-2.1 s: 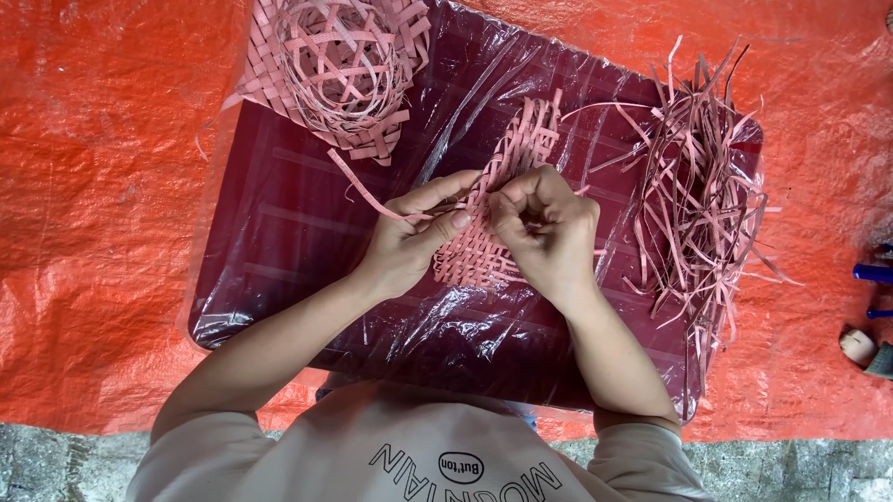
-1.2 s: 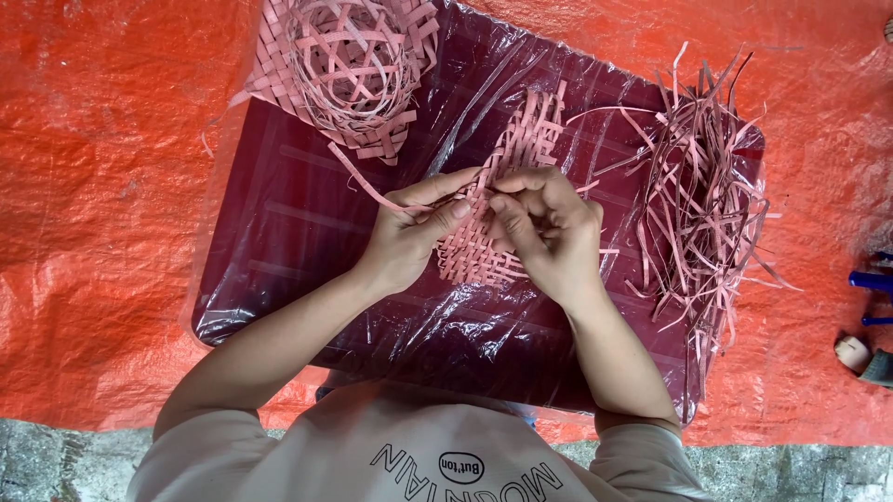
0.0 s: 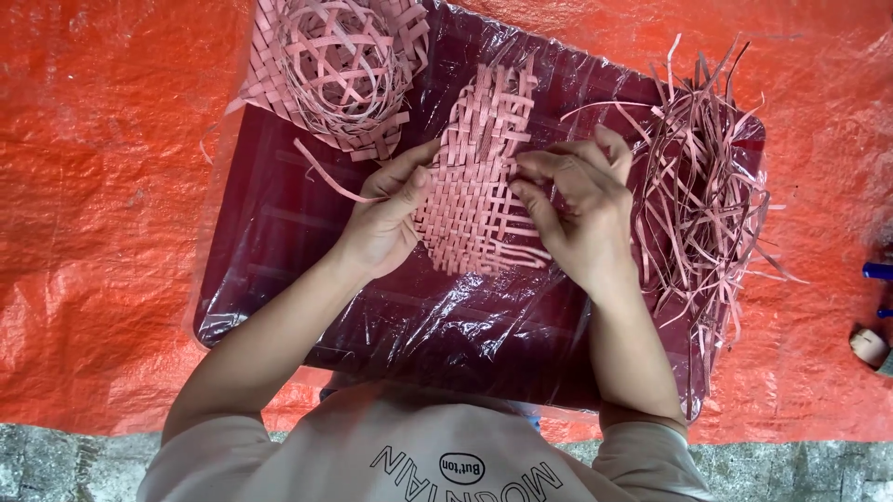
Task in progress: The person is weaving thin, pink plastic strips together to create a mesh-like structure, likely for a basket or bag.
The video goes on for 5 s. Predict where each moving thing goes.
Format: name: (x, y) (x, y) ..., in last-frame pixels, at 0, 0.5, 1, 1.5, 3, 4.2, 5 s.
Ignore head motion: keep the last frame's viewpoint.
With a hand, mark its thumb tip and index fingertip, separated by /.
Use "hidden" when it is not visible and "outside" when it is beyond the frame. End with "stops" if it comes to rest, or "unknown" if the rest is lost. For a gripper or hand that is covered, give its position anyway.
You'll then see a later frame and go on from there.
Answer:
partly woven pink strip panel: (472, 179) (467, 175) (471, 177) (475, 174) (466, 169) (477, 152) (457, 142)
left hand: (428, 177)/(440, 141) (415, 161)/(427, 138) (430, 167)/(443, 148) (443, 182)/(450, 155) (402, 183)/(416, 166) (425, 187)/(458, 151) (455, 177)/(443, 193)
right hand: (513, 183)/(523, 163) (511, 178)/(507, 179) (509, 188)/(541, 172) (507, 177)/(538, 163) (550, 215)/(537, 205) (478, 261)/(477, 238) (490, 190)/(493, 204)

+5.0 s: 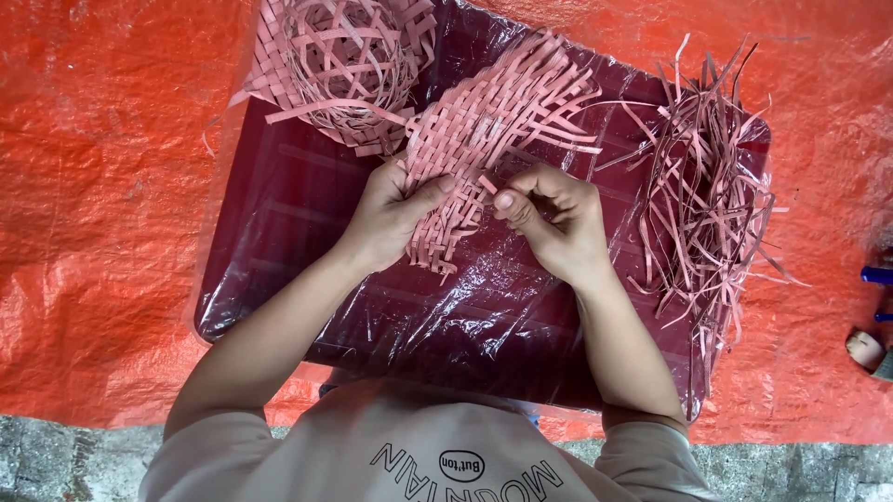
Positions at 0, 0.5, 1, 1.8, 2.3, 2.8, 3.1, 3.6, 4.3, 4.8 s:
partly woven pink strip panel: (467, 139) (468, 139) (469, 142) (467, 142) (466, 144) (469, 152) (473, 161) (467, 167) (464, 156) (467, 159)
left hand: (464, 175)/(452, 190) (452, 193)/(453, 181) (460, 193)/(459, 169) (465, 187)/(457, 162) (456, 191)/(447, 175) (450, 203)/(446, 184) (465, 196)/(462, 169) (447, 203)/(444, 176) (452, 198)/(447, 183) (467, 195)/(462, 185)
right hand: (499, 189)/(501, 203) (494, 186)/(492, 204) (490, 195)/(488, 193) (495, 190)/(486, 190) (488, 189)/(482, 189) (482, 182)/(490, 192) (486, 181)/(493, 192) (478, 179)/(486, 191) (479, 190)/(483, 199) (475, 191)/(481, 202)

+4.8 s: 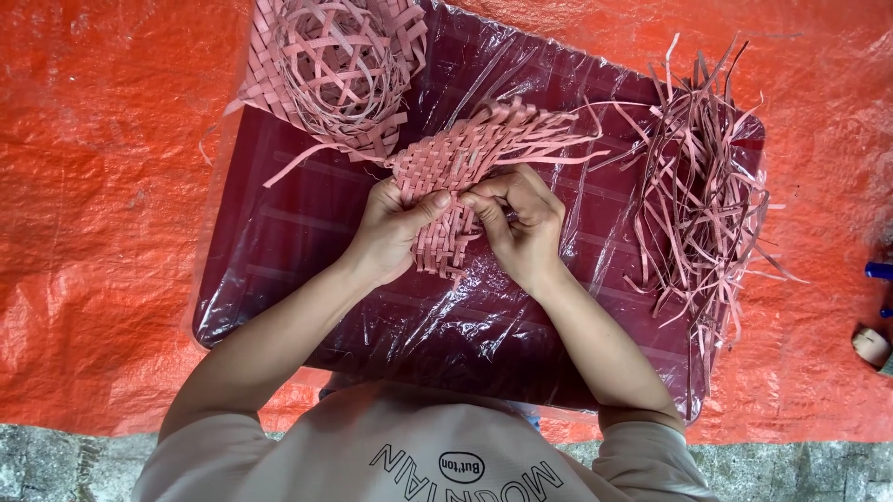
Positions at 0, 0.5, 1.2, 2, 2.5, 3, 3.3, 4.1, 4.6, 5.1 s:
partly woven pink strip panel: (458, 160) (454, 149) (456, 151) (469, 169) (459, 151) (466, 155) (467, 155) (473, 173) (468, 157) (466, 159)
left hand: (458, 196)/(454, 187) (450, 200)/(448, 195) (456, 200)/(455, 188) (473, 214)/(471, 213) (449, 208)/(448, 200) (465, 189)/(463, 171) (460, 187)/(459, 167) (460, 203)/(463, 185) (448, 195)/(448, 176) (449, 187)/(450, 167)
right hand: (466, 193)/(472, 203) (473, 190)/(471, 193) (473, 188)/(472, 189) (453, 221)/(449, 217) (502, 190)/(495, 200) (466, 189)/(475, 191) (470, 186)/(475, 185) (479, 196)/(470, 197) (467, 191)/(464, 195) (464, 193)/(478, 203)

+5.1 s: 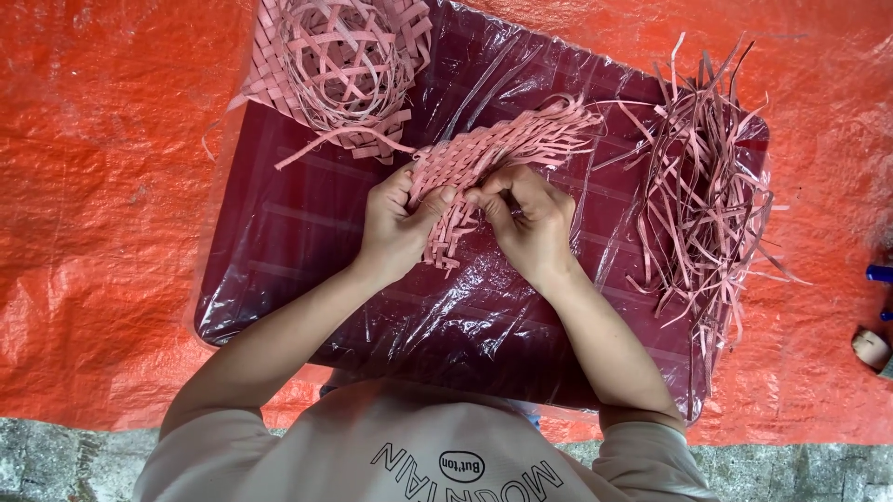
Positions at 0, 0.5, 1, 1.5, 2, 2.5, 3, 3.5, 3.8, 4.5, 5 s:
partly woven pink strip panel: (470, 156) (466, 150) (471, 153) (484, 174) (479, 154) (474, 153) (474, 161) (469, 158) (469, 159) (461, 141) (463, 142)
left hand: (453, 185)/(454, 165) (452, 183)/(445, 183) (461, 184)/(461, 159) (470, 204)/(467, 178) (474, 201)/(472, 182) (467, 197)/(461, 185) (460, 205)/(452, 191) (462, 198)/(454, 187) (459, 194)/(454, 178) (461, 185)/(448, 179) (463, 193)/(447, 189)
right hand: (468, 190)/(482, 201) (472, 187)/(468, 189) (473, 193)/(472, 192) (479, 184)/(482, 188) (473, 191)/(489, 190) (482, 192)/(482, 189) (486, 191)/(478, 202) (478, 196)/(468, 211) (478, 192)/(472, 206) (472, 187)/(470, 194) (475, 191)/(477, 205)

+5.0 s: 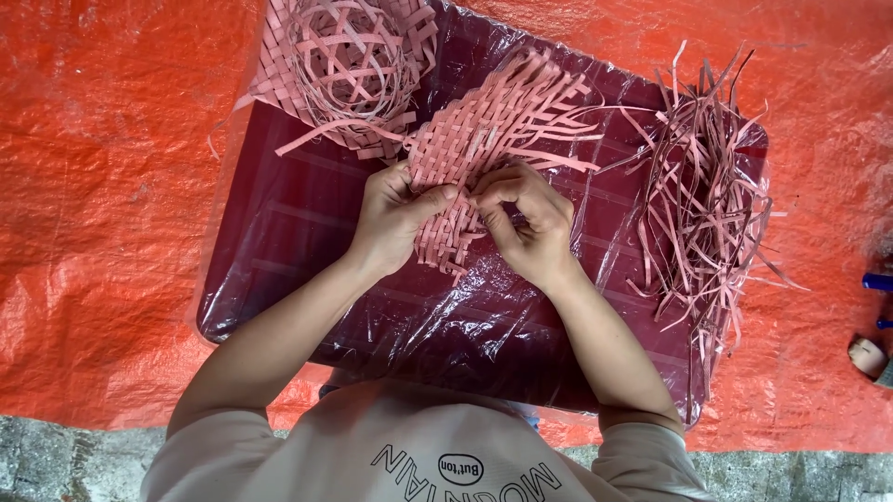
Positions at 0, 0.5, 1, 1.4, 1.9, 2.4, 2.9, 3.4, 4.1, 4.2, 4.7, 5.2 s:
left hand: (466, 195)/(451, 192) (473, 192)/(461, 179) (451, 190)/(435, 199) (460, 187)/(438, 203) (444, 172)/(418, 197) (453, 183)/(427, 211) (453, 185)/(439, 195) (451, 188)/(440, 185) (460, 190)/(452, 176) (453, 191)/(446, 176) (457, 189)/(450, 176) (463, 196)/(456, 184)
right hand: (479, 194)/(481, 207) (476, 189)/(483, 204) (487, 184)/(488, 196) (484, 187)/(493, 206) (502, 182)/(504, 178) (480, 183)/(481, 181) (479, 187)/(480, 185) (479, 189)/(479, 189) (471, 199)/(475, 205) (470, 198)/(473, 203) (475, 195)/(477, 196) (476, 194)/(476, 200)

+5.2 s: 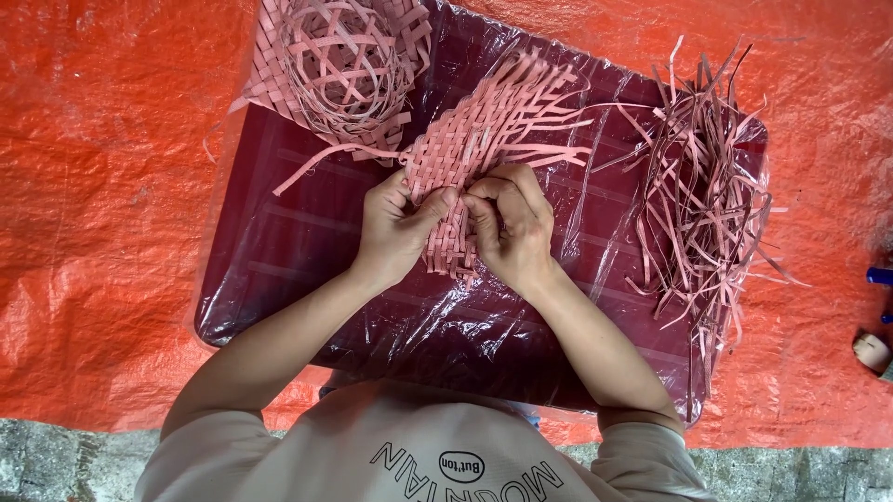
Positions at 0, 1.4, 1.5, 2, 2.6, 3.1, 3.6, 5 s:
left hand: (459, 196)/(452, 183) (426, 185)/(425, 212) (430, 189)/(427, 214) (428, 193)/(433, 173) (444, 192)/(429, 202) (443, 184)/(431, 188) (437, 194)/(435, 177) (451, 195)/(451, 170)
right hand: (472, 193)/(472, 199) (460, 200)/(466, 201) (461, 197)/(468, 197) (467, 191)/(468, 193) (474, 189)/(473, 196) (463, 186)/(466, 186) (483, 182)/(477, 189) (472, 182)/(490, 191)

